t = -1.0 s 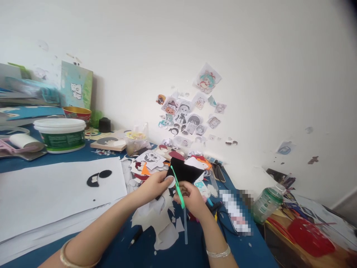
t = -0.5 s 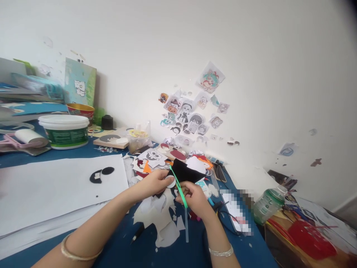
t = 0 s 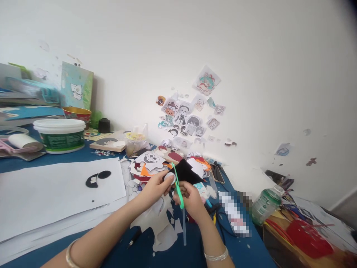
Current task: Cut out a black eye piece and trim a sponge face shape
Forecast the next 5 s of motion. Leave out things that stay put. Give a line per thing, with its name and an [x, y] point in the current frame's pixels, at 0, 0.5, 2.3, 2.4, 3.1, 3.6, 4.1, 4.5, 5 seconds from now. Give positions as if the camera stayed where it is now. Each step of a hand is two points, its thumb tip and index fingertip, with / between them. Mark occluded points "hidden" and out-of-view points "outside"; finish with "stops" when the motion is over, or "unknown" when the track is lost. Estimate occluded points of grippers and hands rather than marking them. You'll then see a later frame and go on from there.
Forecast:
black sponge sheet: [186, 173] [184, 175] hidden [186, 179] [184, 183] [185, 182] [187, 182] [198, 190] [198, 190]

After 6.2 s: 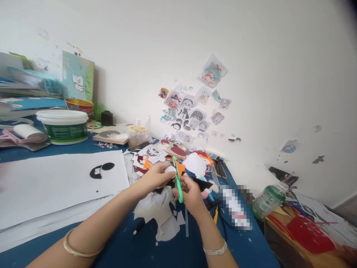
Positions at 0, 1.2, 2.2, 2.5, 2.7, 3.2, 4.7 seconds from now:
green scissors: [178, 181] [178, 181] [177, 181] [178, 181] [178, 181] [179, 179] [181, 191]
right hand: [172, 190]/[173, 181] [172, 191]/[173, 183] [170, 192]/[171, 182] [171, 191]/[173, 182] [171, 192]/[172, 182] [172, 187]/[175, 179] [180, 178]/[176, 176]

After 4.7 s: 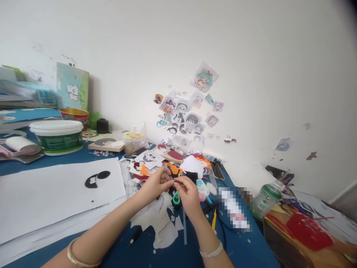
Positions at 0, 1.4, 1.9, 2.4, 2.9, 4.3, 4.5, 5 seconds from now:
white round paper template: [169, 173] [173, 182] [173, 183] [173, 183] [173, 183] hidden hidden [176, 184]
left hand: [176, 181]/[172, 176] [176, 182]/[173, 191] [177, 182]/[172, 190] [172, 186]/[170, 193] [174, 185]/[171, 194] [177, 187]/[176, 184] [176, 187]/[174, 186] [179, 187]/[173, 191]
right hand: [176, 183]/[173, 180] [178, 182]/[174, 179] [178, 183]/[173, 179] [177, 184]/[170, 181] [179, 182]/[175, 181] [182, 179]/[179, 174] stops

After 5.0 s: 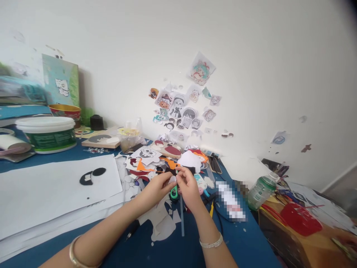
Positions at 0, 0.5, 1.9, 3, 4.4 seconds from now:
white round paper template: [173, 179] [170, 177] [167, 179] [168, 185] hidden
left hand: [176, 182]/[170, 186] [174, 175]/[169, 183] [175, 176]/[169, 186] [173, 178]/[169, 186] [171, 175]/[167, 184]
right hand: [178, 176]/[175, 170] [179, 178]/[176, 170] [176, 179]/[169, 183] [176, 179]/[171, 179] [175, 175]/[178, 184]

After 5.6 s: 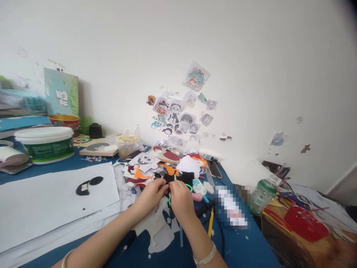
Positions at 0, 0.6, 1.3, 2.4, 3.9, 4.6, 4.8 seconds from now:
green scissors: [183, 186] [183, 186] [183, 186] [183, 186] [183, 186] [173, 188] [174, 186]
small black eye piece: [168, 183] hidden hidden [168, 186] [168, 185] [157, 175] [156, 174]
left hand: [168, 185]/[163, 193] [166, 186]/[165, 195] [164, 182]/[164, 190] [169, 188]/[166, 196] [167, 189]/[167, 196] [159, 179]/[162, 182] [160, 177]/[159, 183]
right hand: [173, 185]/[168, 189] [172, 188]/[167, 193] [170, 185]/[166, 189] [173, 188]/[167, 193] [172, 189]/[169, 196] [175, 197]/[178, 188] [181, 195]/[180, 188]

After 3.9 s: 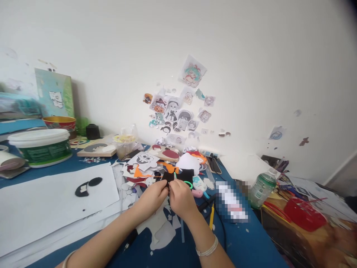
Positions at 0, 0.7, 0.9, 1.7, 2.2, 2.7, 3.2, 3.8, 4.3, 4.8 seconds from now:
green scissors: [184, 183] [173, 186] [174, 183] [176, 173] [167, 180] [166, 182] [167, 181] [184, 173] [183, 174] [173, 178]
small black eye piece: [168, 183] [156, 174] [155, 173] [160, 169] [161, 178] [161, 177] [161, 177] [170, 181] [171, 179] [162, 180]
left hand: [167, 187]/[167, 194] [158, 178]/[161, 180] [158, 176]/[158, 181] [158, 170]/[159, 179] [162, 173]/[164, 180] [162, 172]/[162, 183] [162, 173]/[164, 181] [167, 179]/[168, 190] [173, 184]/[172, 185] [165, 176]/[165, 180]
right hand: [172, 187]/[169, 193] [175, 194]/[178, 185] [181, 192]/[180, 185] [177, 184]/[179, 169] [170, 191]/[168, 177] [167, 193]/[167, 181] [171, 192]/[167, 182] [176, 178]/[180, 170] [176, 178]/[180, 171] [181, 189]/[175, 177]

